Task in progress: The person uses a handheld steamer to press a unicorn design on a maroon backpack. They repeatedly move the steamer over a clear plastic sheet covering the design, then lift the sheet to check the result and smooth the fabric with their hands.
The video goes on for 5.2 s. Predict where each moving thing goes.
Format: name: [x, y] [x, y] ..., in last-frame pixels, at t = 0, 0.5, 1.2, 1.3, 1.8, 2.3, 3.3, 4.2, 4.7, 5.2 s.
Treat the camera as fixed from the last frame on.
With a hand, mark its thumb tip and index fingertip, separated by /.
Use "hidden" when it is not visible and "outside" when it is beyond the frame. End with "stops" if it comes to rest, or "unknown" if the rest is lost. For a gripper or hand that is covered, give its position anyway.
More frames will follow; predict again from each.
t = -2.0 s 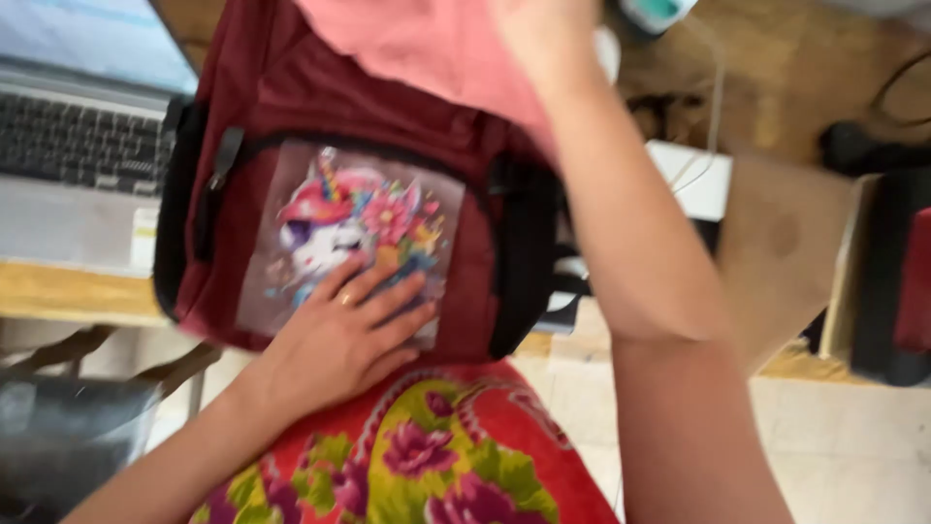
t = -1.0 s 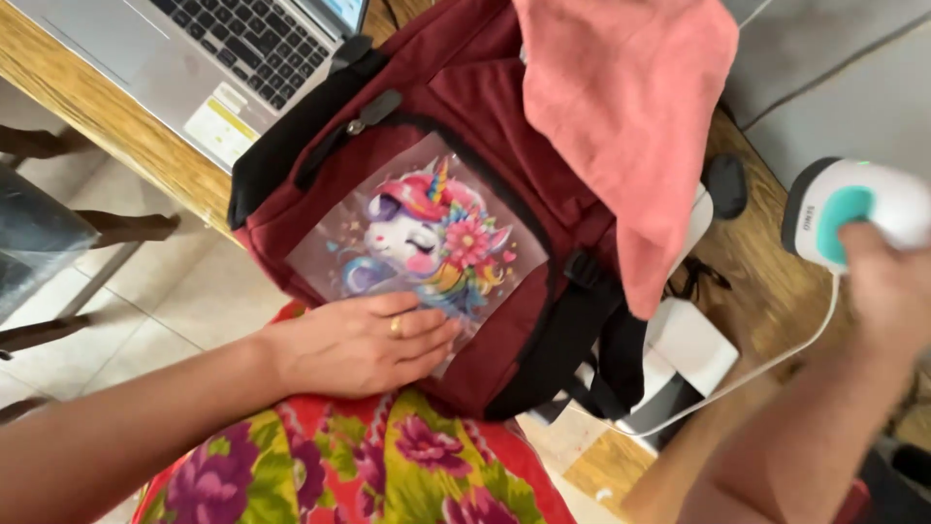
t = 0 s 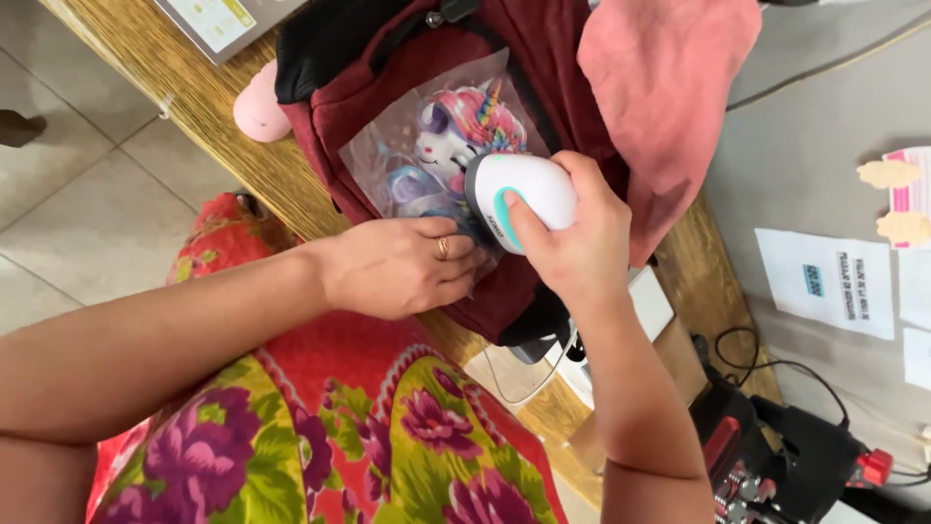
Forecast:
white and teal handheld steamer: [521, 201] [519, 205] [519, 203] [520, 204] [521, 200] [521, 202] [519, 198] [518, 200] [519, 200] [549, 177]
right hand: [513, 192]/[553, 161] [512, 195]/[550, 165] [511, 190]/[551, 163] [512, 192]/[551, 164] [514, 189]/[556, 162] [513, 192]/[556, 164] [511, 188]/[551, 160] [512, 189]/[550, 162] [510, 189]/[549, 160] [540, 167]/[584, 135]

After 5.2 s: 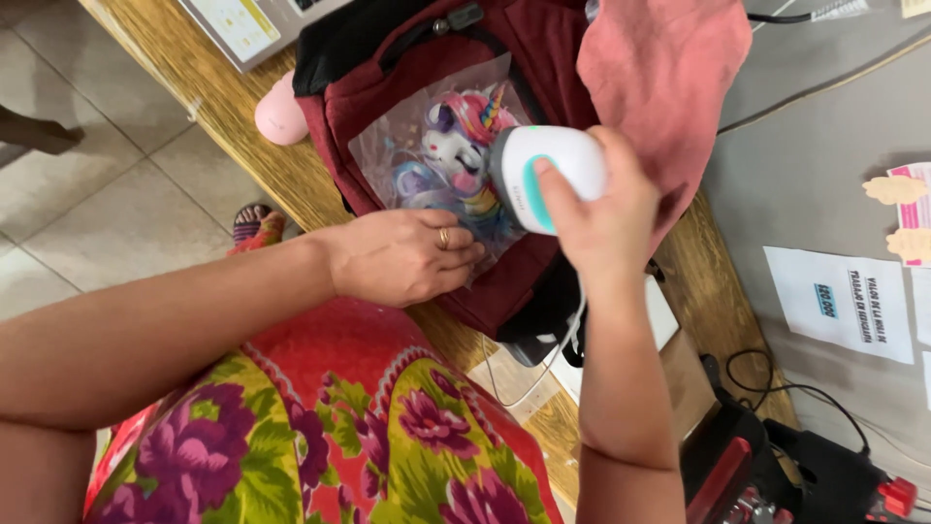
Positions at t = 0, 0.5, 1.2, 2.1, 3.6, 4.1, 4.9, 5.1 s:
white and teal handheld steamer: [548, 176] [519, 200] [514, 192] [511, 194] [517, 197] [599, 175] [535, 172] [534, 169]
left hand: [461, 282]/[461, 275] [461, 282]/[461, 276] [461, 280]/[465, 273] [459, 284]/[460, 274] [461, 285]/[466, 271] [473, 284]/[478, 267] [473, 287]/[471, 261] [474, 288]/[469, 263]
right hand: [539, 166]/[583, 135] [506, 189]/[544, 156] [504, 185]/[543, 153] [501, 189]/[539, 156] [507, 187]/[545, 159] [588, 163]/[636, 135] [525, 162]/[565, 132] [524, 161]/[566, 131]

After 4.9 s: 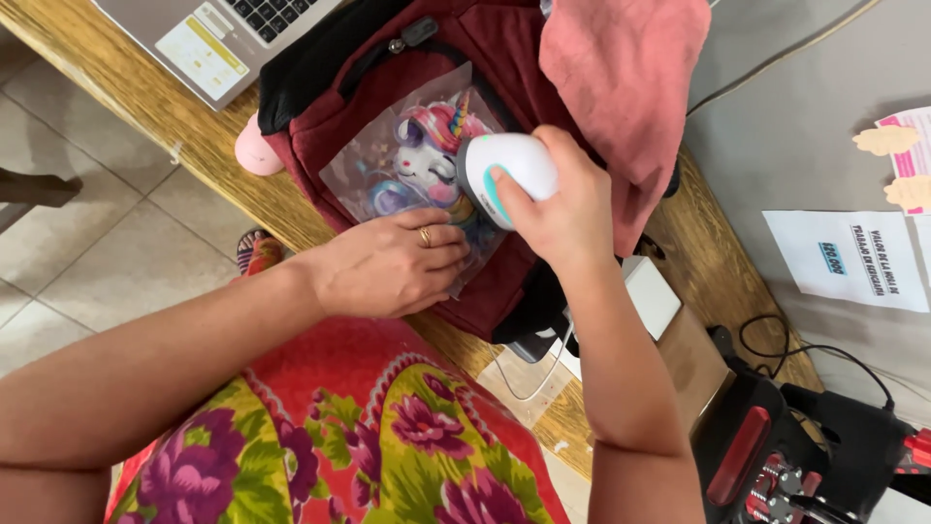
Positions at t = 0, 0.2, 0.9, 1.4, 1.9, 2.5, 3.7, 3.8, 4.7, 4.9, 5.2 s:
white and teal handheld steamer: [506, 178] [504, 174] [504, 182] [501, 198] [493, 203] [511, 191] [507, 145] [515, 153] [510, 176] [509, 176] [509, 184]
right hand: [494, 169]/[529, 135] [494, 168]/[530, 134] [491, 174]/[526, 140] [491, 197]/[522, 164] [477, 203]/[512, 165] [505, 186]/[538, 152] [492, 129]/[533, 94] [504, 141]/[543, 108] [500, 167]/[538, 135] stops

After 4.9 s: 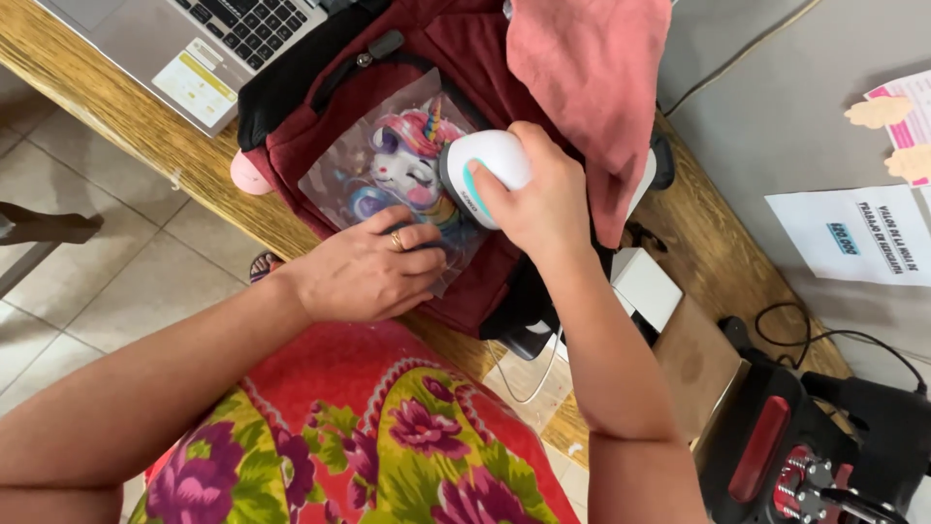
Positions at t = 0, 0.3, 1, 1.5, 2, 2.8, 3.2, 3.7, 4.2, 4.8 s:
white and teal handheld steamer: [484, 176] [486, 185] [734, 160] [683, 155] stops
pink cloth: [591, 73] [591, 73] [591, 73] [591, 73] [598, 51] [527, 79] [529, 87] [532, 75] [528, 96] [527, 83]
left hand: [440, 296]/[435, 276] [440, 296]/[438, 277] [425, 297]/[456, 267] [424, 296]/[456, 267] [450, 289]/[453, 269] [427, 282]/[430, 279] stops
right hand: [474, 170]/[508, 135] [475, 175]/[509, 142] [741, 137]/[767, 144] [684, 137]/[710, 128] [612, 226]/[640, 212] [482, 248]/[471, 248] [480, 242]/[475, 237] [482, 241]/[476, 238] [466, 228]/[461, 222] [465, 220]/[452, 210]

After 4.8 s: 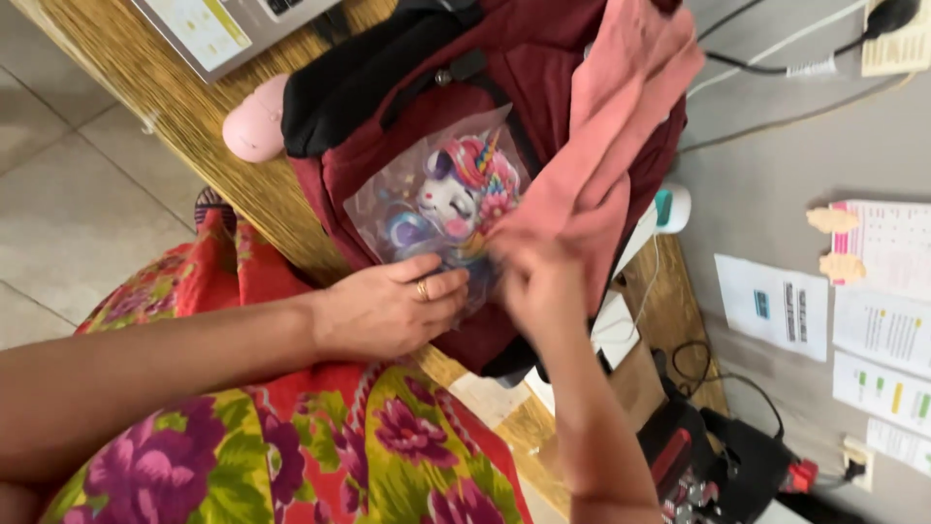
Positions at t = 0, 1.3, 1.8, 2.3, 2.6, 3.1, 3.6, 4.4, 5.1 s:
pink cloth: [601, 153] [612, 131] [610, 128] [624, 110] [616, 124] [614, 133] [614, 113] [596, 100] [579, 129]
right hand: [492, 258]/[482, 245] [522, 256]/[518, 257] [525, 240]/[522, 237] [560, 234]/[561, 235] [524, 227]/[524, 218] [489, 208]/[487, 194] [472, 152]/[470, 145] [441, 165]/[434, 164] [465, 247]/[443, 238]

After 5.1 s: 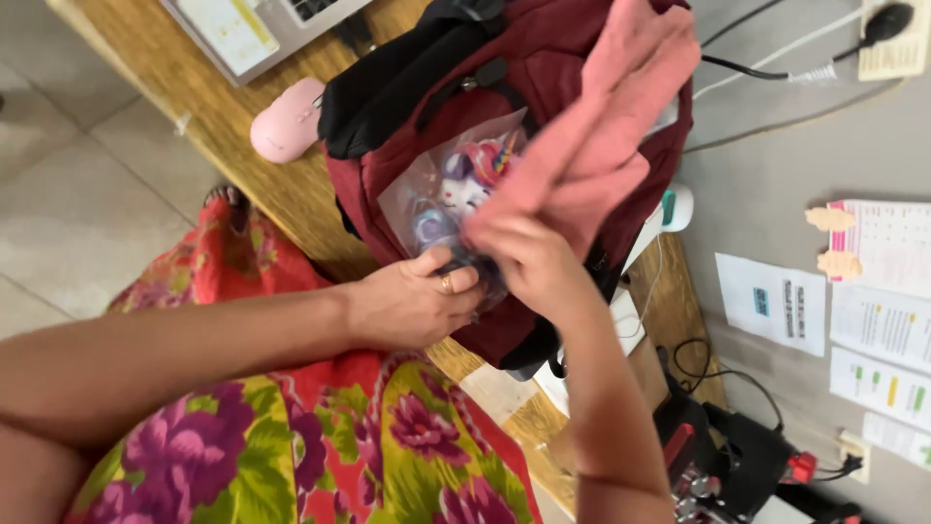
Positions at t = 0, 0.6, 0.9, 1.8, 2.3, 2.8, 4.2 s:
pink cloth: [596, 131] [597, 145] [593, 158] [603, 174] [596, 176] [594, 177] [584, 200]
clear plastic unicorn transfer sheet: [457, 201] [457, 201] [457, 201] [517, 204] [524, 198] [505, 196] [476, 193]
left hand: [466, 308]/[467, 307] [468, 307]/[469, 305] [471, 309]/[475, 301] [511, 277]/[494, 268] [548, 245]/[528, 239] [540, 226]/[521, 210] [476, 314]/[492, 309]
right hand: [487, 243]/[466, 235] [514, 273]/[495, 271] [513, 278]/[497, 275] [611, 247]/[607, 222] [610, 249]/[605, 226] [609, 250]/[608, 226] [515, 287]/[500, 277]

